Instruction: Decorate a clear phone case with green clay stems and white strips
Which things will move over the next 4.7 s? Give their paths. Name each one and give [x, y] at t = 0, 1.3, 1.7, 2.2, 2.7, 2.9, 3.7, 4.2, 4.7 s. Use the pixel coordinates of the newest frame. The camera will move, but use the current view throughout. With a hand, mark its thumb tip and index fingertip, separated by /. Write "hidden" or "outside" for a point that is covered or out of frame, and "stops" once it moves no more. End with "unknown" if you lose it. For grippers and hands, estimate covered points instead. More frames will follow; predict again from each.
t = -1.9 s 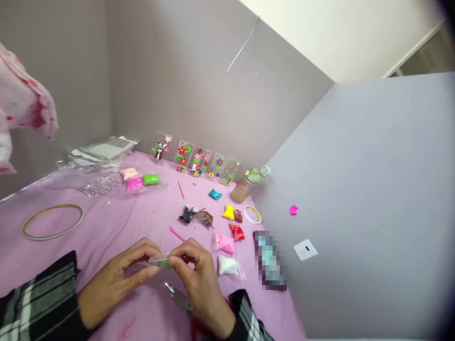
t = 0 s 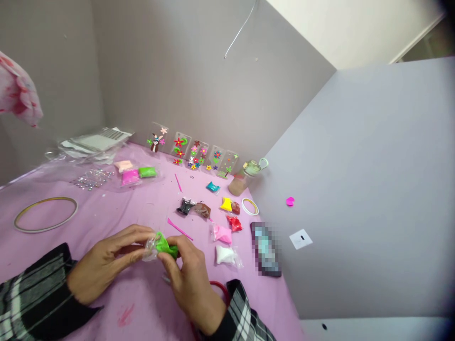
green clay in plastic bag: [161, 246] [159, 252] [159, 254] [155, 257] [157, 255] [156, 258] [160, 254] [155, 261] [149, 271]
right hand: [158, 256]/[158, 248] [161, 256]/[153, 259] [160, 257]/[155, 253] [156, 259]/[159, 257] [158, 258]/[161, 256] [155, 262]/[159, 258] [154, 256]/[169, 249] [145, 262]/[162, 254] [147, 277]/[161, 262]

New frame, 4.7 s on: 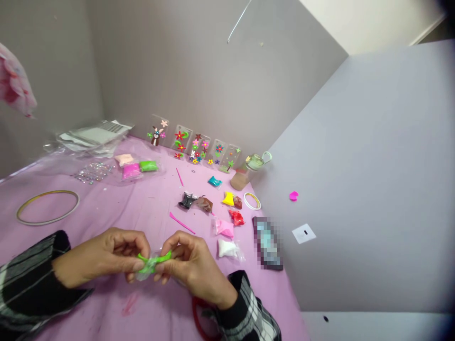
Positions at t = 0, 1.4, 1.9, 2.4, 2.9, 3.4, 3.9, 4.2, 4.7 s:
green clay in plastic bag: [151, 264] [171, 249] [185, 245] stops
small green clay piece: [141, 257] [140, 227] [140, 249] [147, 251] [155, 253] [154, 251] stops
left hand: [147, 267]/[143, 265] [143, 225]/[147, 220] [157, 246]/[150, 245] [159, 258]/[164, 250] [160, 259]/[158, 245] [155, 255]/[159, 254] [153, 253]/[159, 253] [153, 251]/[159, 250] [153, 255]/[163, 249]
right hand: [149, 270]/[163, 255] [172, 249]/[176, 241] [155, 259]/[157, 238] [134, 280]/[136, 269] [153, 252]/[155, 252] [150, 252]/[160, 252] [155, 246]/[161, 251] [148, 253]/[162, 250] [149, 254]/[163, 250]

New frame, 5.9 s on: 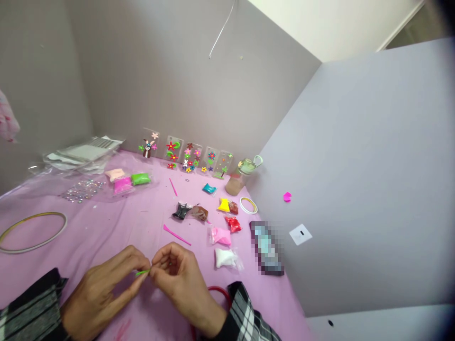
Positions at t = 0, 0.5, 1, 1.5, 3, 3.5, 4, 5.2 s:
small green clay piece: [142, 272] [135, 245] [135, 244] [139, 247] hidden [134, 250] [170, 248] [164, 254]
thin pink sculpting stick: [173, 187] [173, 187] [173, 187] [173, 187] [170, 182] [163, 253] [192, 241] [191, 253]
left hand: [144, 275]/[150, 274] [134, 246]/[133, 255] [137, 243]/[135, 241] [140, 247]/[140, 245] unknown
right hand: [142, 276]/[153, 267] [185, 234]/[174, 253] [194, 225]/[189, 230] [189, 239]/[182, 238] [168, 182]/[174, 179] [176, 262]/[168, 259] [191, 238]/[191, 243] [173, 251]/[178, 258]

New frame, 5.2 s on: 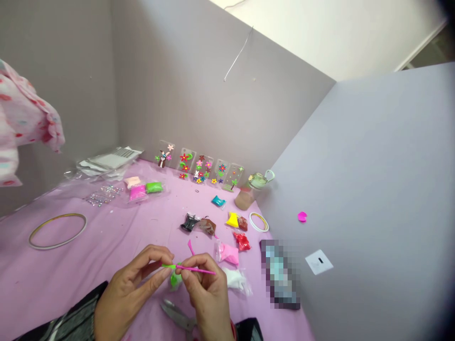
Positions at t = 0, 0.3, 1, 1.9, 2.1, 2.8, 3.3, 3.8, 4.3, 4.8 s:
small green clay piece: [169, 267] [171, 268] [170, 268] [161, 270] [159, 270] [162, 270] [170, 269] stops
left hand: [170, 266]/[169, 268] [167, 267]/[169, 271] [167, 269]/[167, 272] [171, 264]/[168, 272] [171, 264]/[167, 271] [176, 267]/[170, 278] [173, 264]/[171, 274] [172, 260]/[170, 273] [171, 257]/[171, 267] [173, 262]/[169, 271]
right hand: [179, 266]/[183, 273] [180, 266]/[183, 274] [179, 268]/[180, 276] [176, 271]/[178, 278] [174, 275]/[176, 279] [175, 273]/[176, 277] [177, 270]/[179, 275] [178, 269]/[181, 274] stops

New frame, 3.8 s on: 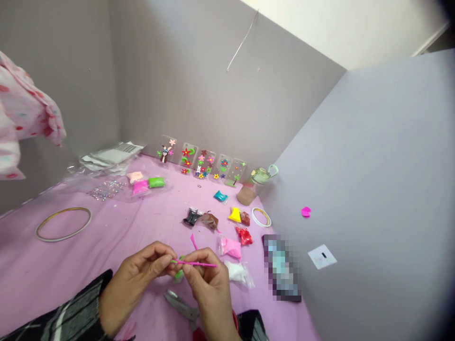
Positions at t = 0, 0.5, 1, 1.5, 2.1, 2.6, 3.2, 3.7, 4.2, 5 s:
left hand: [175, 253]/[173, 265] [174, 250]/[175, 259] [176, 255]/[173, 263] [174, 254]/[173, 260] [175, 255]/[173, 255] [176, 258]/[172, 260] [170, 248]/[172, 256] [170, 249]/[171, 259] stops

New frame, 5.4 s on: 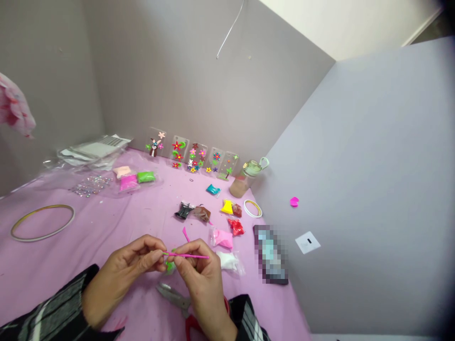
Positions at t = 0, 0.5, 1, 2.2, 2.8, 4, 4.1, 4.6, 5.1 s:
left hand: [167, 249]/[164, 260] [166, 251]/[161, 262] [164, 246]/[162, 256] [165, 246]/[162, 248] [162, 246]/[162, 245] [156, 240]/[161, 250] [159, 246]/[161, 249] [160, 251]/[159, 245] [157, 251]/[159, 247]
right hand: [171, 254]/[174, 259] [169, 257]/[173, 259] [175, 252]/[178, 256] [176, 250]/[179, 254] [175, 251]/[179, 255] [175, 251]/[178, 256] [176, 251]/[179, 255] [177, 250]/[179, 255] [179, 249]/[182, 253]

